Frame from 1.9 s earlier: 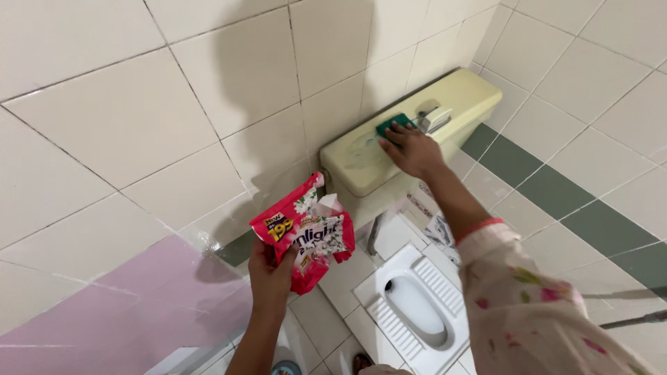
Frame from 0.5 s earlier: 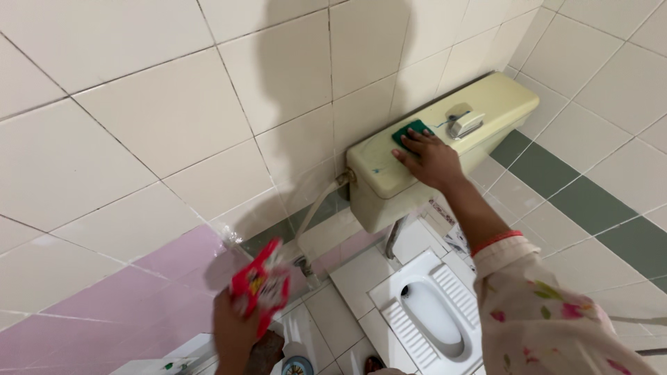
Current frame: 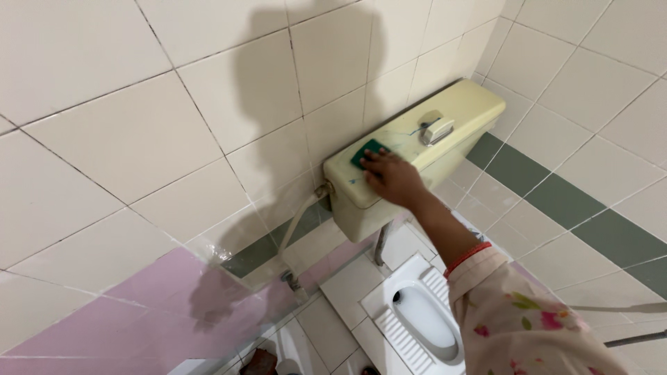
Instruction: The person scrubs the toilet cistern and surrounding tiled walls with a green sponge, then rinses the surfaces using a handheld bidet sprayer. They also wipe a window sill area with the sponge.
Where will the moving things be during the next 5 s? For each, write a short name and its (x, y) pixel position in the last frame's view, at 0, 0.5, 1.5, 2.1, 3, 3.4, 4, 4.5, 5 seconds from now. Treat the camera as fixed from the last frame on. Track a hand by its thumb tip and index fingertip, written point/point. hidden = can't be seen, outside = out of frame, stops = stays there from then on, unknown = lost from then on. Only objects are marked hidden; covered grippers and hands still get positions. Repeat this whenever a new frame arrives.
green sponge: (368, 155) (366, 156) (369, 178) (404, 158) (367, 148) (369, 159) (480, 130) (417, 127) (434, 115)
left hand: (246, 335)/(235, 315) (357, 192)/(350, 159) (362, 177)/(359, 164) (361, 206)/(363, 175) (351, 221)/(359, 185) (366, 197)/(363, 169) (404, 187)/(392, 166) (410, 175)/(396, 152) (417, 169)/(401, 149)
right hand: (368, 176)/(361, 163) (371, 184)/(363, 172) (377, 212)/(364, 194) (403, 183)/(393, 160) (366, 169)/(363, 150) (367, 177)/(363, 171) (486, 144)/(486, 127) (427, 126)/(425, 131) (453, 97)/(436, 114)

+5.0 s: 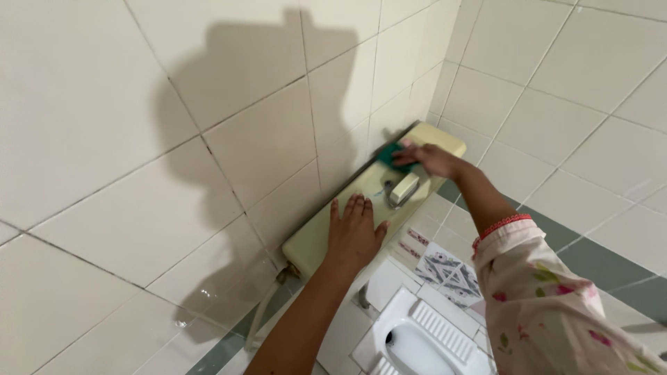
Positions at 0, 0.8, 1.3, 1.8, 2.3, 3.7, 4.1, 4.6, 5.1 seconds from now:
green sponge: (394, 157) (410, 157) (424, 166) (412, 177) (376, 208) (384, 251) (415, 212) (425, 200) (436, 184)
left hand: (385, 221)/(366, 199) (399, 222)/(381, 198) (392, 233)/(373, 208) (387, 238)/(371, 208) (360, 239)/(348, 214) (378, 243)/(366, 222) (400, 247)/(400, 219) (424, 239)/(421, 213) (405, 229)/(404, 206)
right hand: (409, 141)/(396, 154) (426, 169)/(414, 161) (426, 197)/(422, 171) (406, 197)/(409, 179) (375, 228)/(372, 214) (406, 245)/(376, 243) (440, 218)/(412, 211) (439, 226)/(417, 212) (449, 202)/(437, 186)

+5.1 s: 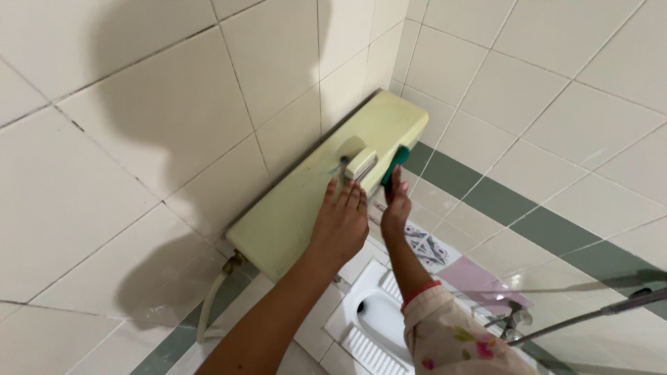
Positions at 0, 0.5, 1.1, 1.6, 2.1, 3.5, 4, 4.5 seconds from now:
green sponge: (396, 164) (415, 151) (408, 164) (387, 190) (377, 212) (347, 235) (341, 240) (317, 257)
left hand: (360, 214)/(360, 189) (361, 225)/(361, 193) (366, 215)/(357, 195) (365, 213)/(356, 189) (371, 214)/(354, 197) (336, 217)/(337, 186) (316, 235)/(318, 213) (299, 250)/(303, 224)
right hand: (408, 183)/(398, 165) (439, 155)/(412, 148) (432, 158)/(404, 156) (414, 180)/(386, 184) (389, 205)/(357, 196) (380, 223)/(348, 226) (379, 226)/(335, 226) (365, 233)/(314, 246)

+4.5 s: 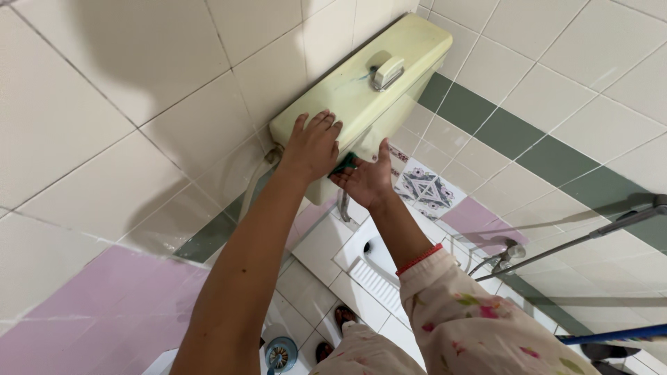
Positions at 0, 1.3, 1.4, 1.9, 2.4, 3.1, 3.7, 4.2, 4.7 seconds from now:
green sponge: (344, 164) (338, 110) (332, 108) (344, 107) (319, 110) (339, 78) (351, 73) (359, 62) (423, 28)
left hand: (334, 144)/(338, 124) (283, 124)/(288, 103) (288, 124)/(292, 103) (301, 125)/(303, 107) (304, 124)/(303, 106) (314, 125)/(318, 102) (340, 111)/(345, 90) (365, 108)/(370, 88) (369, 113)/(373, 94)
right hand: (389, 141)/(341, 157) (343, 133)/(345, 107) (336, 125)/(335, 100) (352, 117)/(349, 107) (322, 135)/(319, 116) (353, 82)/(338, 79) (367, 81)/(358, 73) (384, 66)/(368, 65) (420, 29)/(430, 38)

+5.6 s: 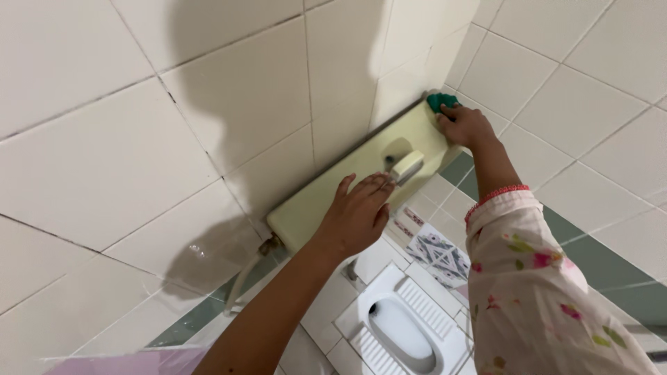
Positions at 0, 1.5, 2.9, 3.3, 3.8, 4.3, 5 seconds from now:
green sponge: (441, 103) (397, 153) (343, 176) (324, 193) (378, 211) (371, 206) (415, 172)
left hand: (384, 207)/(390, 184) (343, 253)/(351, 225) (325, 231)/(328, 204) (317, 221)/(320, 199) (312, 238)/(315, 215) (335, 247)/(341, 221) (356, 238)/(362, 212)
right hand: (436, 115)/(441, 107) (394, 170)/(408, 154) (336, 211)/(331, 195) (301, 236)/(308, 203) (373, 218)/(386, 193) (367, 214)/(385, 202) (414, 179)/(429, 172)

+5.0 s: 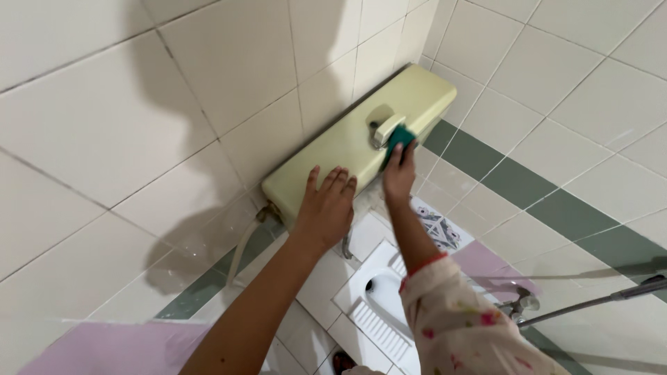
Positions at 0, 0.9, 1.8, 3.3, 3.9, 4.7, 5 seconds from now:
green sponge: (399, 142) (424, 125) (385, 160) (428, 87) (392, 182) (348, 208) (343, 193)
left hand: (347, 203)/(351, 178) (368, 196)/(374, 172) (371, 194)/(377, 166) (373, 198)/(379, 173) (370, 208)/(373, 182) (301, 253)/(306, 222) (300, 255)/(301, 226)
right hand: (399, 147)/(413, 141) (422, 120)/(427, 114) (380, 167)/(396, 158) (425, 86)/(436, 85) (402, 165)/(381, 173) (345, 205)/(340, 199) (348, 214)/(356, 195)

